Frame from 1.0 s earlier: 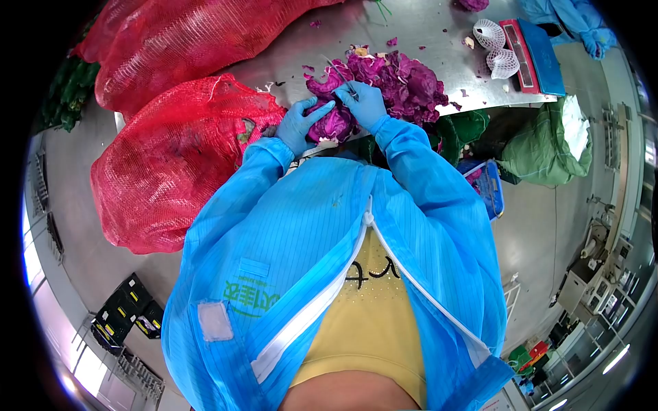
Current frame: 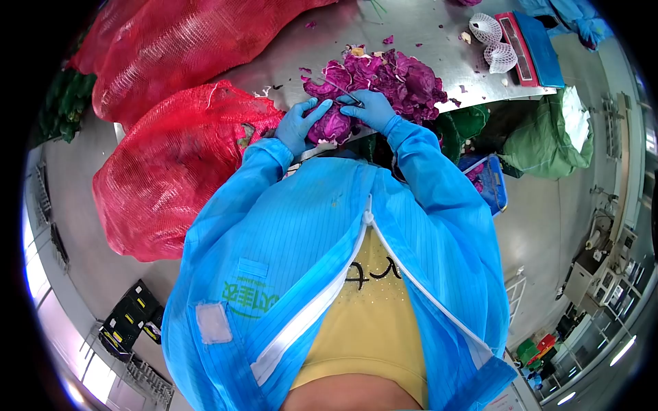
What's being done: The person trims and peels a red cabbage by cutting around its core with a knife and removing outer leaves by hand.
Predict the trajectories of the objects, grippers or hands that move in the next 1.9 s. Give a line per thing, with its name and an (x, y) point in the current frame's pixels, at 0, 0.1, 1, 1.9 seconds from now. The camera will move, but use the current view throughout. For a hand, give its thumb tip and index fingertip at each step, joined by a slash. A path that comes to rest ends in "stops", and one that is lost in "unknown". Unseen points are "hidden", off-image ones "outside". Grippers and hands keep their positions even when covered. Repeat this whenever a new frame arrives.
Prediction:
small knife: (341, 89) (341, 101) (337, 81) (356, 85)
right hand: (340, 113)/(342, 98) (340, 113)/(340, 96) (343, 100)/(346, 93) (348, 113)/(347, 102)

